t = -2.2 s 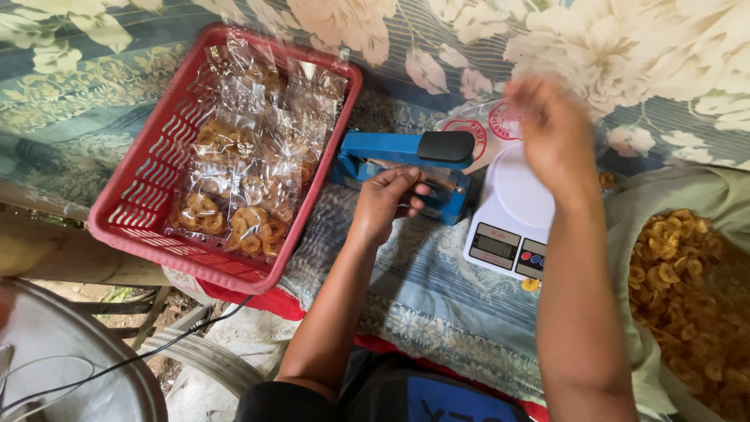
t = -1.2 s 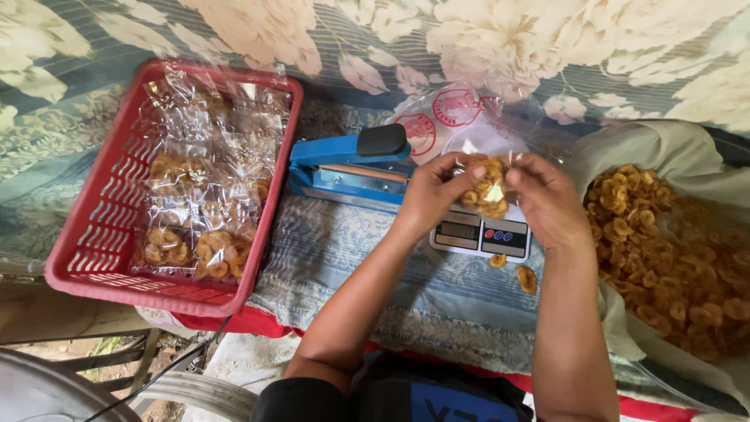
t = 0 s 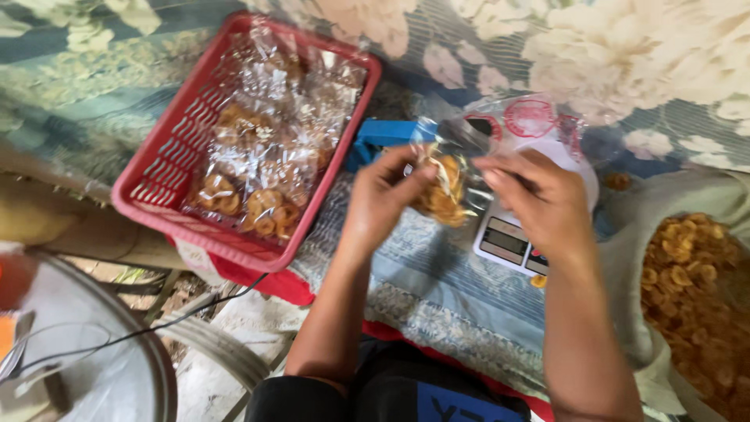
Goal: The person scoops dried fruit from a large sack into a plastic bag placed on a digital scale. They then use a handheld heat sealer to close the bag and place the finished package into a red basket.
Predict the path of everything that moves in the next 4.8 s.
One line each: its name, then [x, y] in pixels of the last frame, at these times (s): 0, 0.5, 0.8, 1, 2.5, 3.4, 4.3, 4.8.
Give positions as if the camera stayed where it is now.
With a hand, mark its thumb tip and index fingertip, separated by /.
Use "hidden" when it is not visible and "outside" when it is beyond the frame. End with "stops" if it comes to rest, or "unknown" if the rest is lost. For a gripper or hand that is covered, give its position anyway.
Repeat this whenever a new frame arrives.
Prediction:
filled clear packet of banana chips: [446, 182] [251, 181] [278, 196] [257, 210] stops
clear plastic bag: hidden hidden hidden hidden hidden [688, 127] [624, 208] [654, 242]
left hand: [429, 173]/[430, 155] [185, 176]/[146, 157] [225, 163]/[196, 141] [307, 145]/[305, 123] [564, 136]/[534, 113] [586, 147]/[573, 123] [648, 183]/[647, 185] [642, 195]/[638, 194]
right hand: [492, 177]/[484, 163] [258, 161]/[253, 158] [286, 184]/[285, 177] [336, 152]/[326, 132] [572, 108]/[570, 117] outside [663, 190]/[651, 201] [746, 224]/outside

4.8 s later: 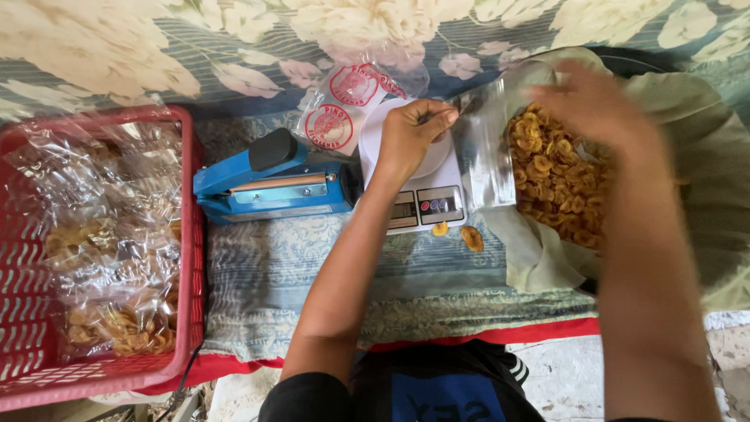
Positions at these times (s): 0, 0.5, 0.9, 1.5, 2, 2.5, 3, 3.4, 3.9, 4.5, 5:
clear plastic bag: [485, 147] [467, 134] [453, 129] [455, 129] [437, 155] [434, 144] [445, 134] [447, 139] [438, 141] [438, 135] [449, 108]
left hand: [454, 113]/[454, 113] [431, 105]/[433, 84] [445, 111]/[443, 99] [446, 112]/[443, 89] [450, 113]/[453, 100] [455, 118]/[434, 82] [461, 121]/[441, 75] [462, 127]/[445, 77] [457, 116]/[443, 71] [457, 106]/[444, 65] [460, 79]/[427, 34]
right hand: [540, 94]/[558, 83] [617, 163]/[648, 167] [605, 163]/[634, 166] [603, 165]/[633, 170] [568, 138]/[588, 147] [563, 141]/[596, 146] [543, 105]/[561, 97] [476, 123]/[466, 103] [471, 132]/[465, 113] [457, 127]/[462, 103] [458, 115]/[456, 78]

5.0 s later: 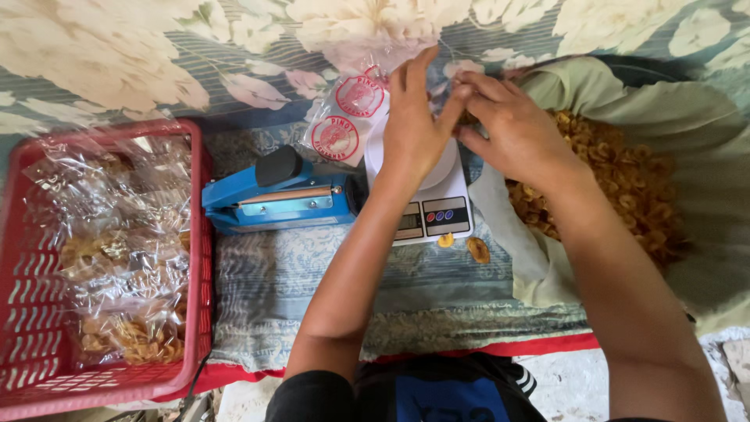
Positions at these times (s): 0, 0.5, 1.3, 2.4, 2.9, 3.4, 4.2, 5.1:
clear plastic bag: [455, 123] [433, 119] [470, 126] [463, 112] [471, 120] [468, 125] [476, 140] [469, 141]
left hand: [465, 95]/[433, 50] [435, 93]/[404, 48] [478, 109]/[451, 62] [440, 87]/[443, 77] [455, 95]/[443, 97] [453, 94]/[442, 97] [465, 110]/[452, 114] [460, 112]/[447, 117]
right hand: [464, 130]/[462, 94] [443, 156]/[442, 108] [484, 134]/[480, 116] [479, 121]/[477, 112] [547, 186]/[558, 141] [557, 165]/[557, 138] [554, 143]/[554, 152] [561, 137]/[552, 131]

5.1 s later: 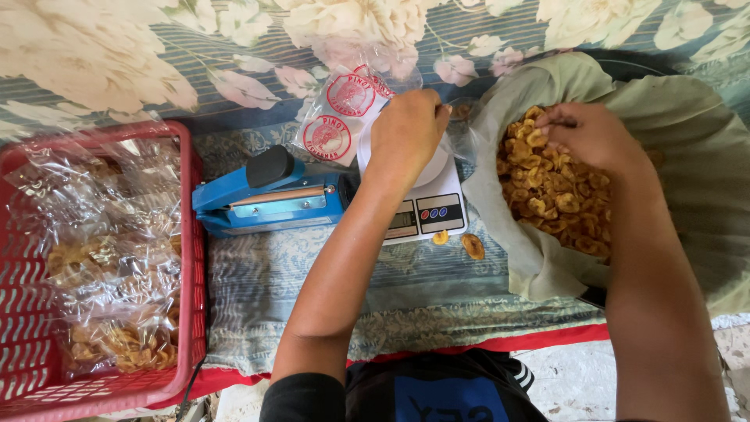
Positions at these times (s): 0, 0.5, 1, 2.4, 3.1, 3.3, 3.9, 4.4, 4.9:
left hand: [450, 109]/[437, 115] [449, 108]/[436, 115] [446, 110]/[435, 114] [448, 101]/[434, 106] [454, 101]/[441, 106] [455, 97]/[441, 103] [430, 84]/[417, 94] [447, 95]/[432, 102] [444, 97]/[430, 103]
right hand: [551, 133]/[542, 127] [516, 156]/[526, 127] [542, 136]/[536, 128] [526, 165]/[536, 136] [473, 136]/[479, 116] [472, 135]/[474, 122] [550, 127]/[564, 133] [529, 136]/[532, 119] [551, 117]/[543, 113]

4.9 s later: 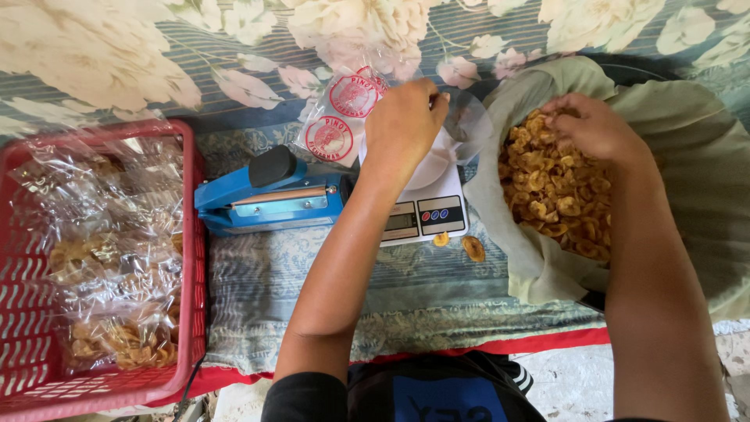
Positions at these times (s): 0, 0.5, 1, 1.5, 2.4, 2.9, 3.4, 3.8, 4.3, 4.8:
clear plastic bag: [462, 131] [462, 133] [452, 131] [442, 125] [451, 129] [437, 121] [448, 126] [454, 133] [449, 132] [454, 118]
banana chip: hidden [532, 107] [451, 137] hidden hidden hidden hidden hidden hidden hidden
banana chip: hidden hidden hidden hidden [480, 94] [438, 130] hidden hidden hidden hidden
banana chip: hidden hidden hidden hidden hidden hidden hidden [465, 97] [439, 119] hidden
left hand: [447, 96]/[433, 102] [447, 100]/[434, 107] [440, 100]/[431, 103] [420, 84]/[410, 92] [435, 96]/[425, 101] [418, 88]/[409, 98] [435, 93]/[423, 103] [440, 95]/[427, 105] [436, 98]/[426, 106] [434, 87]/[422, 102]
right hand: [553, 117]/[545, 114] [538, 109]/[531, 96] [457, 116]/[458, 73] [550, 153]/[550, 145] [496, 99]/[499, 53] [495, 102]/[493, 82] [537, 174]/[542, 166] [477, 104]/[479, 87] [450, 112]/[449, 103] [537, 175]/[550, 175]

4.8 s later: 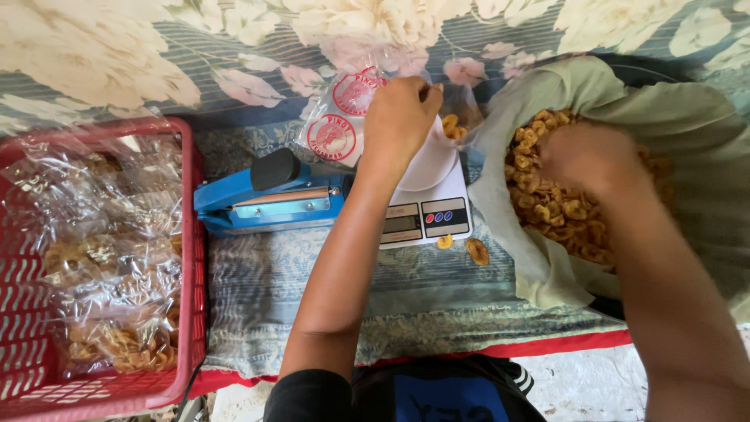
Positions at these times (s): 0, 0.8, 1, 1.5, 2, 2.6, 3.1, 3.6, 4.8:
clear plastic bag: [458, 118] [458, 130] [455, 132] [458, 126] [464, 128] [462, 131] [461, 134] [454, 137] [459, 133]
left hand: [438, 87]/[426, 103] [448, 99]/[437, 109] [447, 99]/[436, 111] [446, 99]/[433, 108] [453, 99]/[440, 109] [454, 98]/[442, 109] [455, 101]/[442, 115] [454, 104]/[444, 121] [458, 97]/[452, 97]
right hand: [541, 177]/[554, 176] [465, 121]/[464, 102] [455, 129]/[462, 113] [535, 191]/[546, 172] [509, 109]/[514, 100] [534, 131]/[532, 125] [539, 167]/[533, 163] [468, 130]/[469, 122] [546, 142]/[549, 131]

